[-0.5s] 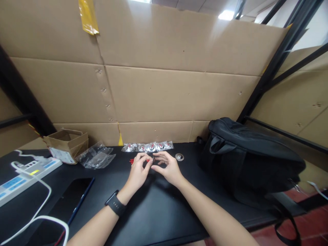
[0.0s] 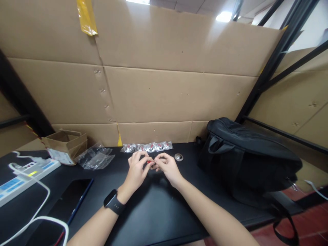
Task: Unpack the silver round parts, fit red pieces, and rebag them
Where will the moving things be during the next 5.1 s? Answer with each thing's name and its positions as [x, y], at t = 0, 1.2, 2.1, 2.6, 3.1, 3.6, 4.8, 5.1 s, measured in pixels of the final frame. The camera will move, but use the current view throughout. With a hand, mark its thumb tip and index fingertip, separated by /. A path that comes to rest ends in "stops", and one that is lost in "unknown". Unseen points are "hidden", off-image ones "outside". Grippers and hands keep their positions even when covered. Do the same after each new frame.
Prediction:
silver round disc: [154, 164] [152, 164] [157, 171] stops
small red piece: [150, 163] [153, 163] [158, 167] [158, 167] [158, 167] hidden hidden hidden
silver round disc: [178, 157] [178, 157] [178, 157] [179, 158] [171, 152] [153, 162] stops
small red piece: hidden hidden hidden hidden [136, 156] [151, 159] [150, 163] [151, 162]
left hand: [151, 162]/[152, 162] [152, 161]/[153, 162] [134, 159]/[136, 158] [130, 160]/[134, 160] [136, 157]/[136, 157] [150, 160]/[152, 159] [150, 163]/[151, 163] [150, 162]/[151, 162]
right hand: [155, 160]/[156, 160] [156, 164]/[155, 165] [165, 162]/[163, 160] [180, 159]/[176, 156] [171, 156]/[168, 149] [157, 167]/[156, 156] [153, 169]/[154, 160] [155, 164]/[154, 162]

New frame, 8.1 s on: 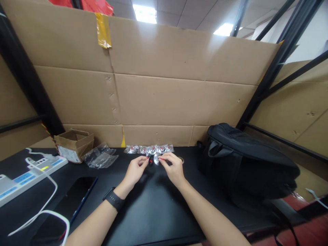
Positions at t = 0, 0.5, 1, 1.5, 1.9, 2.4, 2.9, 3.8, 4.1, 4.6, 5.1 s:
silver round disc: [156, 159] [154, 164] [154, 164] [162, 157] [170, 154] [172, 162] [172, 165] [165, 169] [162, 168] [161, 164] [160, 163]
silver round disc: [151, 161] [153, 164] [153, 164] [161, 158] [169, 154] [171, 163] [170, 166] [164, 170] [162, 168] [161, 165] [160, 164]
small red piece: [149, 159] [151, 164] [151, 164] [158, 158] [167, 155] [169, 164] [169, 166] hidden hidden hidden hidden
clear plastic bag: hidden hidden hidden hidden [152, 161] [159, 165] [158, 165] [158, 165] [156, 165] [158, 168] [159, 168]
left hand: [150, 160]/[150, 161] [153, 163]/[153, 163] [153, 164]/[153, 164] [111, 159]/[113, 157] [159, 174]/[163, 173] [155, 173]/[160, 169] [160, 178]/[166, 174] [160, 183]/[166, 176] [159, 184]/[166, 176] [157, 183]/[165, 177] [149, 172]/[159, 173]
right hand: [161, 159]/[158, 160] [156, 163]/[155, 161] [155, 165]/[154, 158] [162, 160]/[165, 153] [168, 156]/[173, 151] [167, 168]/[168, 161] [169, 174]/[170, 168] [168, 173]/[165, 171] [165, 169]/[164, 169] [162, 166]/[165, 163] [166, 165]/[163, 164]

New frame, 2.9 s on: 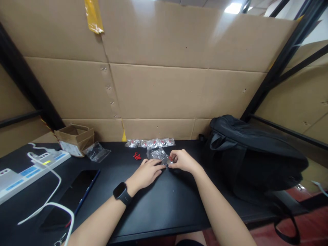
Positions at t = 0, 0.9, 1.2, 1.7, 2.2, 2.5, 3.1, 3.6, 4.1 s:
silver round disc: [173, 159] [166, 162] [163, 161] [163, 157] [161, 156] hidden hidden hidden hidden
silver round disc: [172, 159] [165, 163] [163, 161] [162, 158] [161, 157] hidden hidden hidden hidden
clear plastic bag: [153, 154] [152, 155] [151, 155] [152, 153] [152, 153] [152, 153] [152, 153] [152, 153] [161, 159]
left hand: [161, 171]/[167, 167] [161, 175]/[168, 169] [161, 176]/[167, 169] [158, 175]/[166, 170] [150, 165]/[160, 166] [156, 163]/[157, 161] [153, 160]/[155, 155] [155, 164]/[159, 161] [151, 165]/[158, 155]
right hand: [170, 166]/[171, 161] [170, 165]/[166, 164] [166, 162]/[166, 162] [163, 159]/[166, 156] [167, 158]/[164, 157] [165, 162]/[165, 159] [166, 160]/[164, 152] [166, 164]/[157, 159] [169, 157]/[164, 153]

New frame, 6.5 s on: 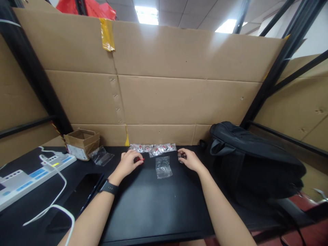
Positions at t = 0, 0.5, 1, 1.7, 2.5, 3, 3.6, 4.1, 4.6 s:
silver round disc: [181, 156] [159, 160] [155, 162] [156, 162] [160, 168] [173, 171] [177, 174] stops
small red piece: [142, 159] [156, 162] [154, 162] [155, 162] [163, 165] [174, 168] [177, 172] [177, 172] hidden
silver round disc: hidden [181, 159] [181, 159] [181, 159] [181, 159] [182, 159] [182, 159] [180, 157] [158, 159]
small red piece: hidden hidden hidden hidden hidden [142, 162] [142, 160] [150, 159] [156, 160]
left hand: [143, 160]/[142, 161] [155, 162]/[155, 161] [154, 161]/[155, 161] [154, 161]/[155, 162] [141, 151]/[143, 153] [144, 164]/[145, 162] [143, 160]/[142, 161] [151, 160]/[149, 160] [156, 161]/[156, 159]
right hand: [181, 159]/[178, 153] [161, 166]/[160, 153] [157, 168]/[157, 157] [157, 162]/[157, 160] [163, 164]/[162, 166] [175, 166]/[176, 169] [183, 163]/[181, 156] [181, 159]/[180, 153] [160, 166]/[161, 155]

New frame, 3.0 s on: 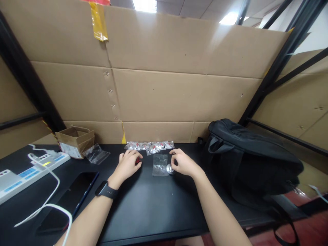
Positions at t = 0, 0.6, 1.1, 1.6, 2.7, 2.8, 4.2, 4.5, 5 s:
silver round disc: [170, 169] [175, 172] [175, 172] [175, 172] [175, 172] [175, 172] [175, 172] [175, 172] [177, 168]
silver round disc: [179, 157] [180, 157] [178, 154] [156, 158] [153, 159] [153, 159] [159, 174] [158, 173] [154, 163]
small red piece: [139, 160] [139, 158] [147, 158] [153, 158] [152, 159] [152, 159] [159, 170] [158, 170] [153, 162]
left hand: [141, 162]/[142, 160] [140, 158]/[140, 159] [148, 158]/[146, 158] [153, 159]/[153, 157] [152, 158]/[153, 159] [152, 159]/[153, 159] [160, 171]/[162, 170] [159, 169]/[159, 171] [153, 162]/[154, 162]
right hand: [173, 164]/[174, 167] [181, 161]/[179, 153] [179, 157]/[178, 151] [158, 165]/[158, 153] [154, 166]/[157, 158] [154, 166]/[157, 158] [162, 171]/[162, 172] [169, 165]/[167, 162] [177, 165]/[178, 166]

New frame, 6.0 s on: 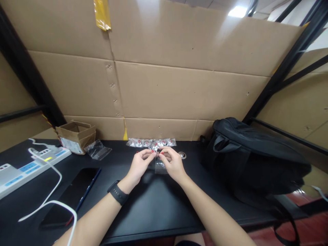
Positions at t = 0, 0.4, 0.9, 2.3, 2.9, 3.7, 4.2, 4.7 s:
clear plastic bag: [161, 166] [161, 166] [165, 160] [159, 155] stops
silver round disc: [158, 154] [158, 155] [173, 166] [168, 166] [165, 163] [164, 162] [165, 160] [162, 159]
small red piece: [161, 154] [162, 155] [172, 165] [165, 165] [163, 163] [163, 162] [163, 161] [161, 159]
silver round disc: [156, 154] [157, 155] [172, 169] [168, 167] [165, 164] [164, 162] [164, 161] [162, 160]
left hand: [157, 154]/[156, 154] [157, 155]/[157, 154] [160, 170]/[165, 168] [160, 164]/[159, 169] [159, 164]/[161, 166] [161, 168]/[164, 161] [159, 168]/[164, 160] [157, 168]/[161, 156]
right hand: [161, 155]/[160, 155] [158, 161]/[158, 149] [171, 175]/[172, 170] [165, 173]/[167, 168] [162, 170]/[167, 166] [164, 166]/[166, 163] [162, 165]/[166, 159] [161, 162]/[164, 157]

